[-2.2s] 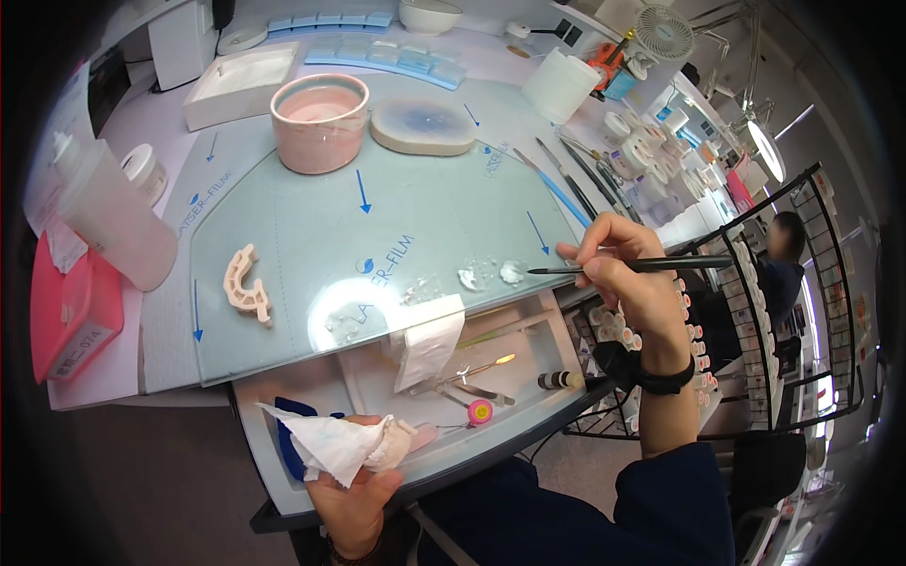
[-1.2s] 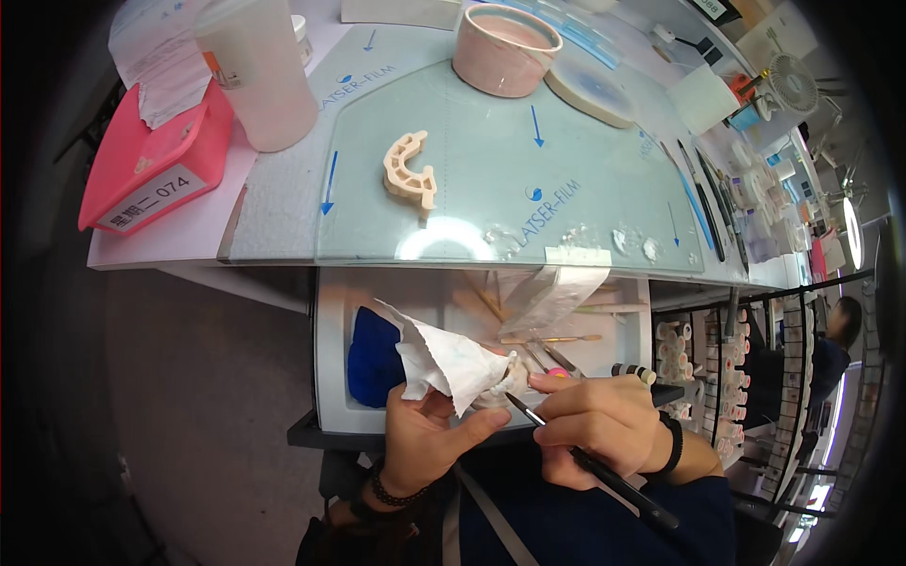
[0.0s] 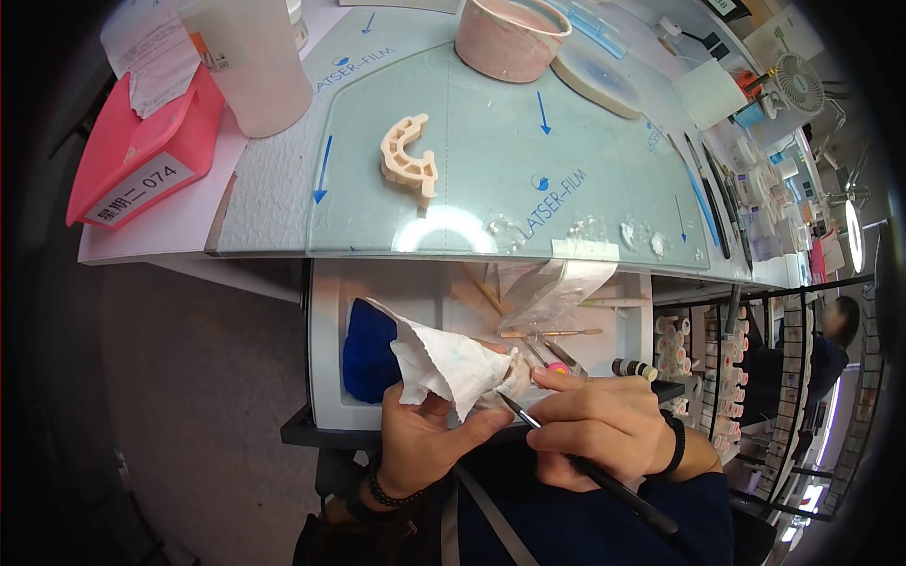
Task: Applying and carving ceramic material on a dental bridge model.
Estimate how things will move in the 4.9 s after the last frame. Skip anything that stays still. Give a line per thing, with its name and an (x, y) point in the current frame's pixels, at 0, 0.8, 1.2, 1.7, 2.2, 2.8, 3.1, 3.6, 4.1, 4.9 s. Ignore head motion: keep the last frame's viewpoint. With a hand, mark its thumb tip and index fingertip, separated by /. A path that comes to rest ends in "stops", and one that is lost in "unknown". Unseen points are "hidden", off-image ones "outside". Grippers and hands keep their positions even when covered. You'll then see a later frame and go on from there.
black-handled fine brush: (590, 468) (601, 456) (622, 446) (751, 283) (721, 356) (602, 461) (606, 465) (603, 463) (597, 465) (598, 469)
left hand: (505, 417)/(486, 351) (502, 421)/(485, 355) (504, 420)/(484, 356) (492, 414)/(450, 343) (501, 423)/(477, 356) stops
right hand: (534, 441)/(541, 431) (550, 424)/(541, 416) (588, 411)/(585, 400) (716, 262)/(714, 259) (697, 367)/(687, 339) (547, 437)/(553, 429) (551, 439)/(553, 429) (547, 441)/(554, 430) (540, 445)/(549, 429) (539, 444)/(548, 433)

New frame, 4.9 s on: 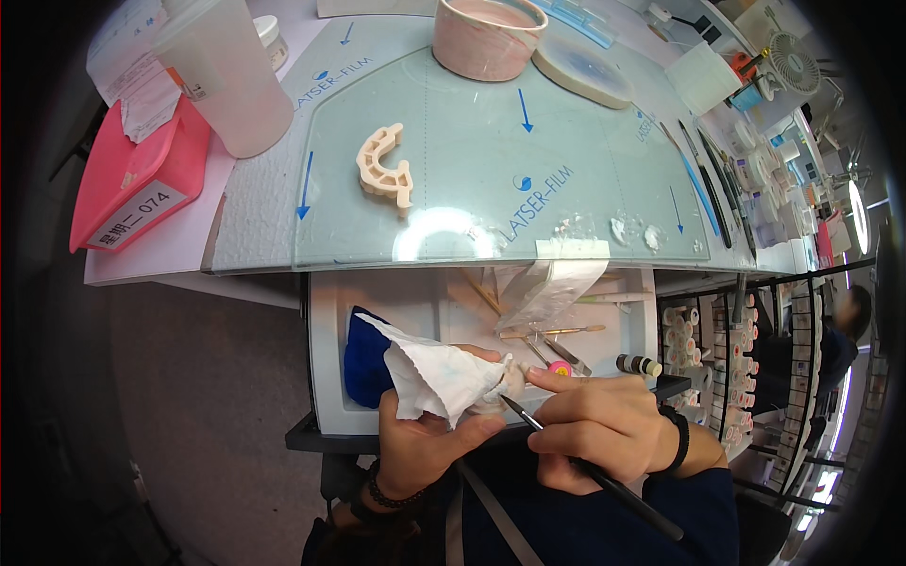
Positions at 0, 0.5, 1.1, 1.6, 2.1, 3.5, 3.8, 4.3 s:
black-handled fine brush: (593, 471) (591, 471) (589, 476) (777, 286) (745, 280) (595, 464) (593, 468) (767, 157)
left hand: (499, 423)/(477, 358) (498, 424)/(479, 359) (495, 425)/(476, 359) (496, 423)/(461, 352) (477, 416)/(456, 360) (493, 423)/(482, 361) (490, 426)/(478, 360) (481, 427)/(468, 363)
right hand: (534, 446)/(541, 435) (538, 442)/(540, 434) (532, 451)/(537, 439) (751, 264)/(741, 250) (708, 265)/(708, 261) (544, 440)/(544, 433) (541, 441)/(544, 434) (757, 112)/(696, 129)

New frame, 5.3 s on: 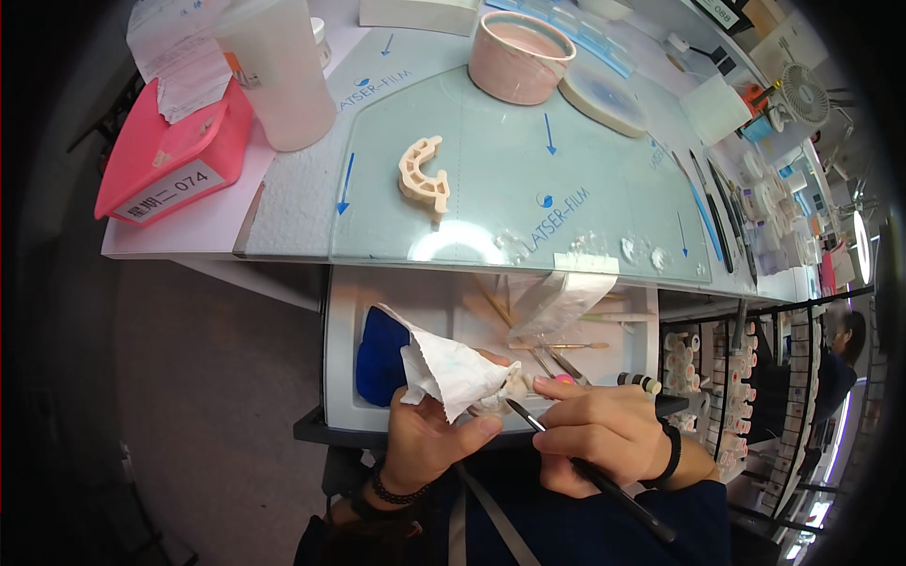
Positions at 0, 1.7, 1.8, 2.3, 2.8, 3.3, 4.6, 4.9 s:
black-handled fine brush: (592, 474) (577, 478) (579, 479) (578, 479) (580, 478) (585, 475) (587, 477) (574, 481)

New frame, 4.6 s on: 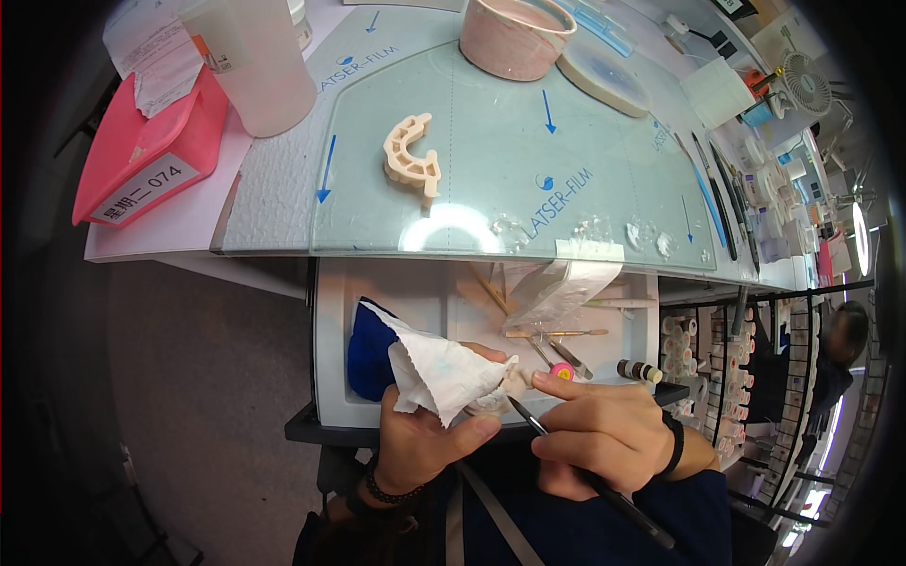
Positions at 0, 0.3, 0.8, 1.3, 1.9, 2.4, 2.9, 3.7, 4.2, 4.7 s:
black-handled fine brush: (592, 478) (578, 482) (581, 485) (612, 481) (655, 472) (758, 290) (748, 287) (601, 470) (595, 470) (705, 448)
dental bridge model with white tissue: hidden (455, 372) (455, 373) (454, 374) (452, 375) (437, 371) (442, 371) (455, 374) stops

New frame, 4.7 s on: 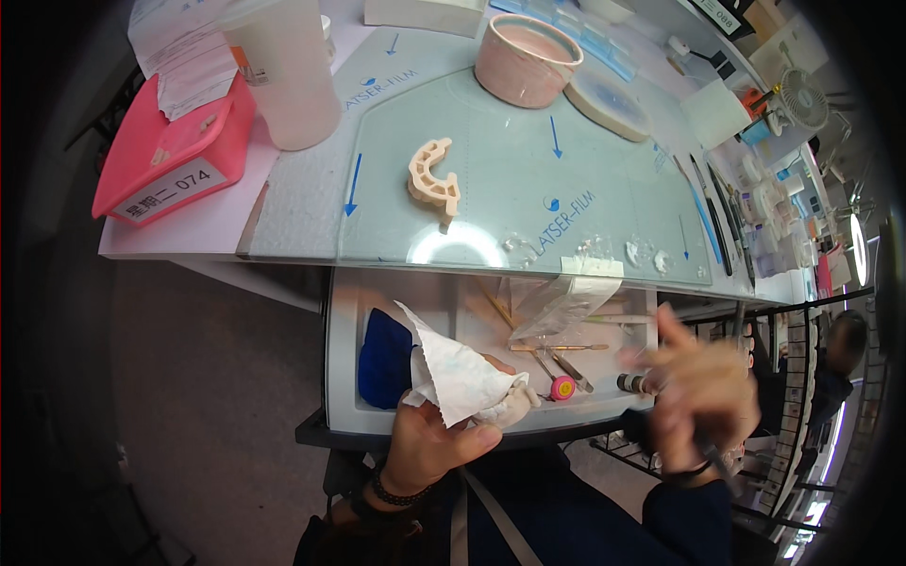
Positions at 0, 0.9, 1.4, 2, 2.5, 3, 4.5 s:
black-handled fine brush: (701, 441) (626, 456) (609, 464) (607, 468) (605, 466) (600, 474) (604, 474)
right hand: (648, 398)/(650, 389) (579, 447)/(575, 440) (562, 441)/(557, 436) (561, 443)/(556, 437) (558, 444)/(554, 438) (550, 460)/(550, 437) (553, 462)/(554, 441)

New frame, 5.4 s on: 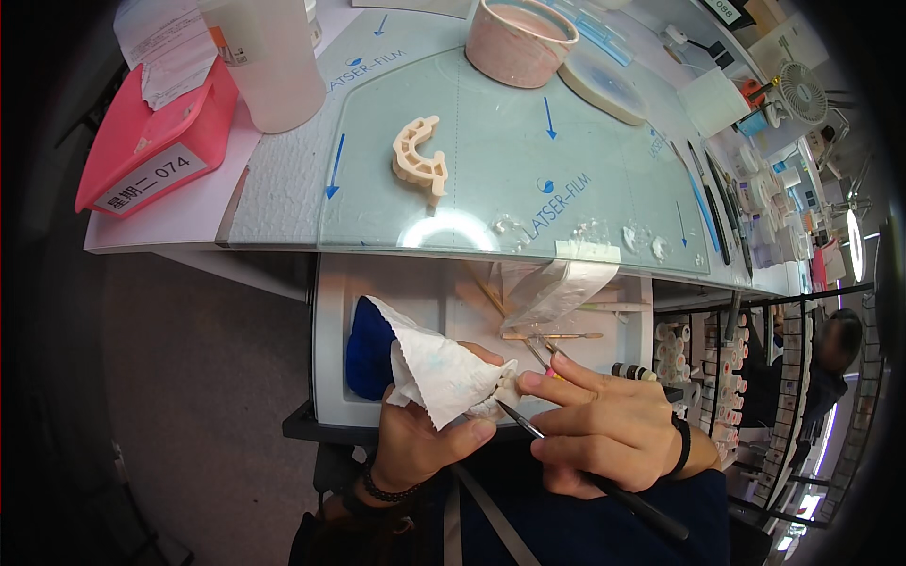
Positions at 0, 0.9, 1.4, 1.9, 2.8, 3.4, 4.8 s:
black-handled fine brush: (593, 477) (590, 480) (583, 485) (580, 485) (589, 348) (572, 395) (670, 377)
dental bridge model with white tissue: (450, 376) (449, 376) (450, 376) (448, 373) (442, 366) (458, 396) (461, 369)
folded white tissue strip: (568, 283) (568, 283) (568, 283) (568, 283) (568, 283) (575, 319) (572, 270)
right hand: (536, 459)/(543, 436) (535, 459)/(542, 439) (535, 468)/(539, 447) (533, 468)/(535, 445) (566, 357)/(552, 327) (552, 400)/(545, 390) (634, 354)/(635, 350)

